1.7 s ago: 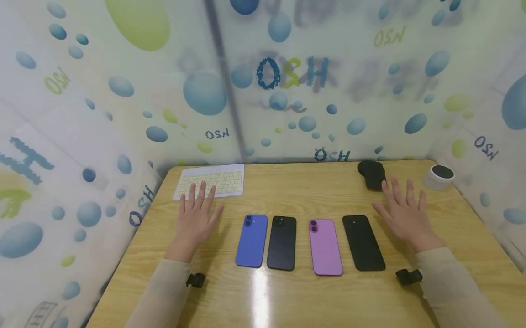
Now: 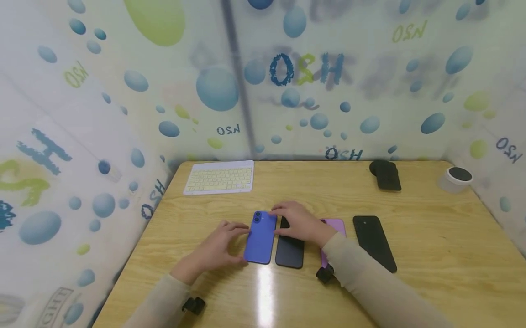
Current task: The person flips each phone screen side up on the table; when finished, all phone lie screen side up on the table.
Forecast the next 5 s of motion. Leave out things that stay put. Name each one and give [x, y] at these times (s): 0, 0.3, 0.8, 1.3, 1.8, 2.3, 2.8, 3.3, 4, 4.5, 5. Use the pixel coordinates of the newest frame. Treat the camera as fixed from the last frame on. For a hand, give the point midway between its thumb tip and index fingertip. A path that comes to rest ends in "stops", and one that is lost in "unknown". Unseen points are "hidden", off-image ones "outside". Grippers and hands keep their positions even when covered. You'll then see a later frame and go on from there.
left hand: [245, 246] [246, 248] [247, 247] [246, 246] [246, 246] [253, 246] [256, 243] [253, 239] [243, 238] [238, 241] [237, 241]
right hand: [266, 223] [266, 225] [267, 225] [265, 225] [265, 224] [266, 219] [260, 219] [255, 220] [260, 225] stops

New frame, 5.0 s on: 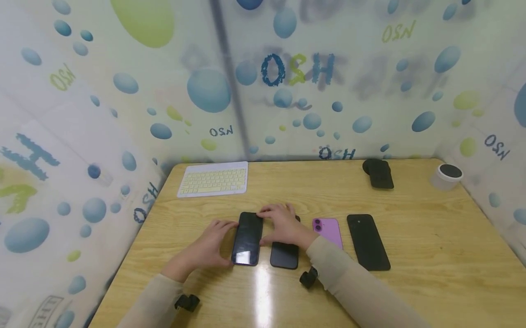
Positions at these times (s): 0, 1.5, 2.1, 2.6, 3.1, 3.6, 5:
left hand: [231, 243] [271, 248] [273, 248] [274, 248] [283, 247] [286, 244] [271, 241]
right hand: [253, 229] [292, 228] [292, 229] [292, 225] [293, 224] [291, 223] [287, 226]

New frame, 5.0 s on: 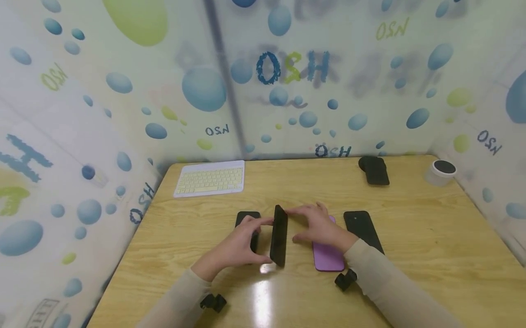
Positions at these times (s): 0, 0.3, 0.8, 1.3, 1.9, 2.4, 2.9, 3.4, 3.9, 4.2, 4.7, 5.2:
pink smartphone: [327, 245] [327, 245] [327, 245] [327, 245] [327, 245] [327, 245] [327, 243] [326, 243] [327, 242] [328, 241] [324, 240] [318, 240]
left hand: [269, 240] [266, 241] [271, 245] [272, 247] [291, 246] [308, 252] [313, 250] [312, 250] [316, 251] [320, 250] [321, 246] [315, 244]
right hand: [284, 224] [286, 226] [291, 227] [291, 227] [315, 226] [329, 228] [330, 230] [330, 230] [332, 225] [331, 222] [324, 222] [317, 224]

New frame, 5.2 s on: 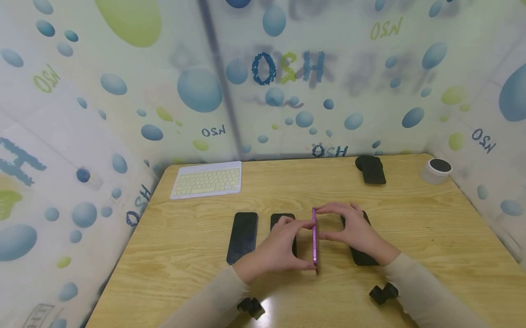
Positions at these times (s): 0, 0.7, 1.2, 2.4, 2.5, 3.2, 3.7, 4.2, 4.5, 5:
left hand: [312, 244] [300, 244] [304, 247] [322, 242] [328, 244] [347, 247] stops
right hand: [314, 224] [318, 231] [325, 230] [340, 223] [345, 222] [364, 221] [365, 227] [367, 229] [368, 228] [368, 223]

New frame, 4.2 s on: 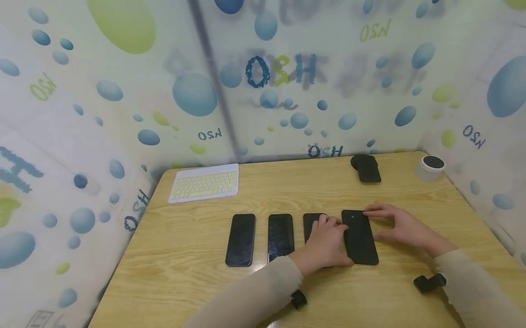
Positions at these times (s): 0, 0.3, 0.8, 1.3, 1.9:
right hand: [363, 226] [364, 226] [363, 221] [358, 218] [350, 220]

